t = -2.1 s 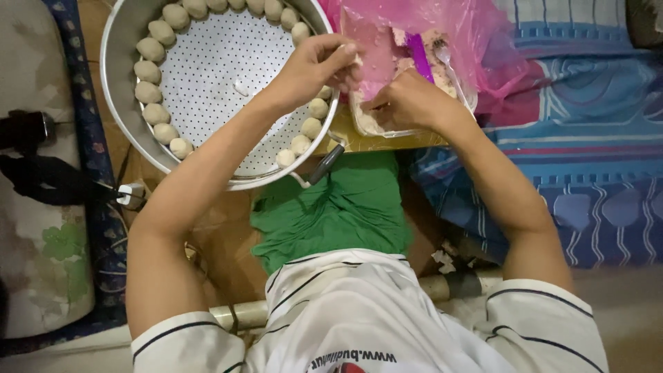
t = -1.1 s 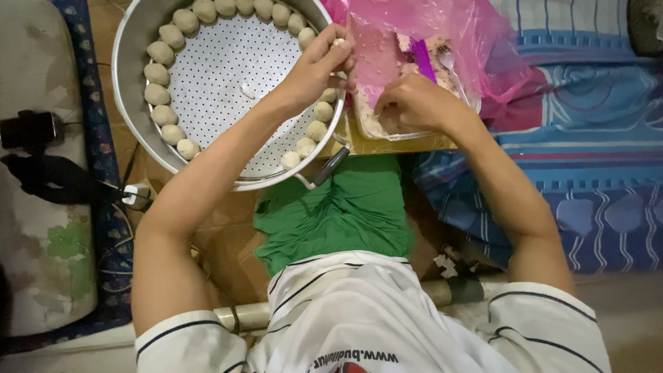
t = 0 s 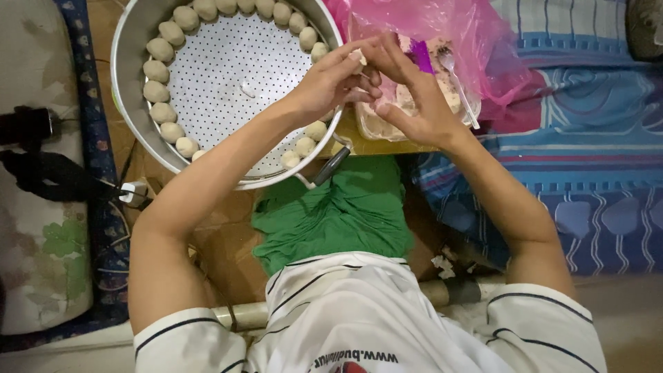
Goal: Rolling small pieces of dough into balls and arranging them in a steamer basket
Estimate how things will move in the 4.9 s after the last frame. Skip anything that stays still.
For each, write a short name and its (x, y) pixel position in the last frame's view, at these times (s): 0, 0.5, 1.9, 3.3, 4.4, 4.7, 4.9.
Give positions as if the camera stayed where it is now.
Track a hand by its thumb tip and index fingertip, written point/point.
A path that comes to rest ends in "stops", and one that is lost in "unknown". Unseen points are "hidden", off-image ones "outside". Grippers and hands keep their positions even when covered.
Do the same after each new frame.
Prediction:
left hand: (359, 57)/(380, 39) (368, 63)/(375, 59) (340, 37)/(352, 57) (349, 46)/(359, 60) (361, 58)/(377, 51) (367, 61)/(378, 52) (366, 58)/(378, 57)
right hand: (376, 108)/(383, 35) (387, 110)/(407, 19) (388, 128)/(372, 111) (393, 105)/(389, 97) (391, 84)/(423, 9) (390, 124)/(386, 98) (384, 136)/(370, 113)

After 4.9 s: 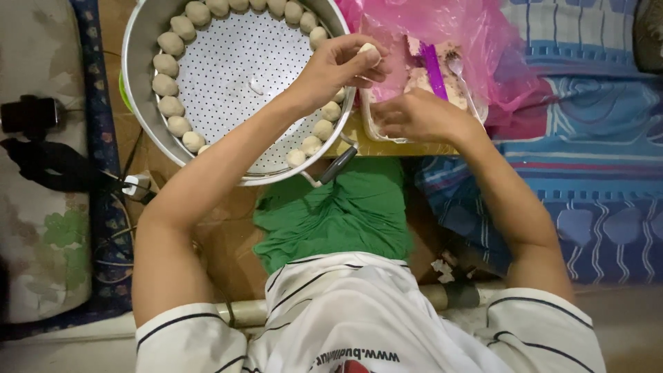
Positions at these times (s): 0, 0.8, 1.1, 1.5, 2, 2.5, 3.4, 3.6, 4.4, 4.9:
small pale dough ball: (369, 55) (368, 62) (368, 58) (361, 58) (360, 56) (379, 75) (355, 53) (359, 59) (361, 58) (375, 53)
left hand: (375, 56)/(386, 56) (370, 58)/(392, 56) (377, 63)/(389, 44) (363, 48)/(370, 56) (361, 55)/(382, 48) (375, 64)/(392, 75) (355, 54)/(367, 55) (356, 43)/(372, 53) (364, 46)/(370, 59) (376, 63)/(385, 31)
right hand: (389, 136)/(376, 112) (387, 126)/(377, 114) (389, 126)/(377, 119) (390, 124)/(380, 114) (398, 94)/(396, 86) (394, 78)/(380, 64) (421, 129)/(400, 102) (415, 128)/(403, 123) (438, 109)/(435, 121) (420, 111)/(411, 105)

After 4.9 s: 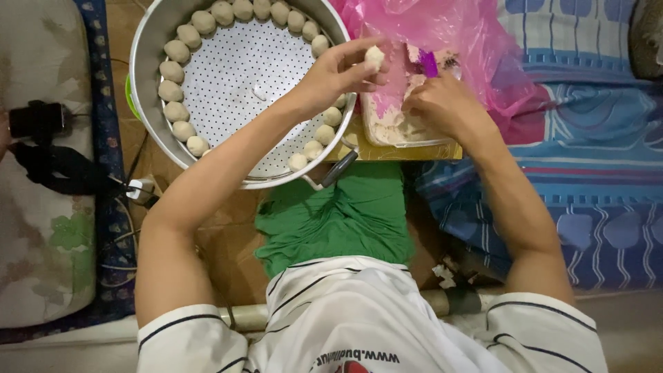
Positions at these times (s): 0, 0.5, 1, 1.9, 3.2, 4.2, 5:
small pale dough ball: (374, 58) (373, 63) (371, 64) (366, 66) (374, 77) (359, 63) (366, 59)
left hand: (375, 68)/(383, 37) (373, 63)/(382, 60) (377, 84)/(385, 53) (372, 76)/(384, 57) (382, 80)/(396, 61) (372, 66)/(378, 66) (374, 64)/(380, 62)
right hand: (420, 115)/(410, 109) (414, 108)/(406, 103) (420, 109)/(401, 100) (425, 112)/(410, 107) (389, 89)/(379, 62) (396, 85)/(403, 50) (408, 80)/(391, 63)

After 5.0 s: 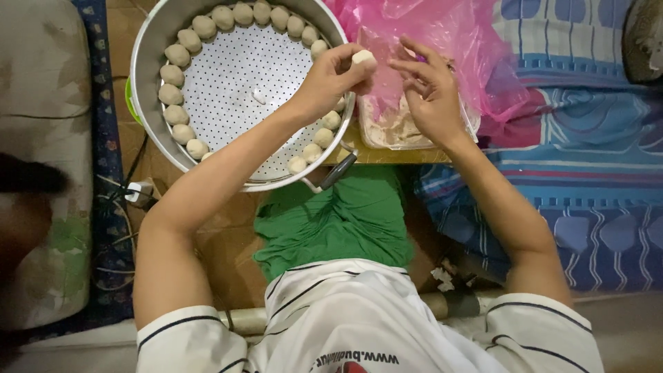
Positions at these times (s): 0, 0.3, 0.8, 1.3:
small pale dough ball: (364, 61) (355, 57) (350, 69) (353, 66)
left hand: (372, 67)/(377, 65) (364, 62)/(372, 55) (368, 76)/(375, 53) (355, 76)/(379, 48)
right hand: (406, 82)/(388, 65) (396, 84)/(386, 68) (403, 98)/(370, 68) (370, 125)/(358, 113)

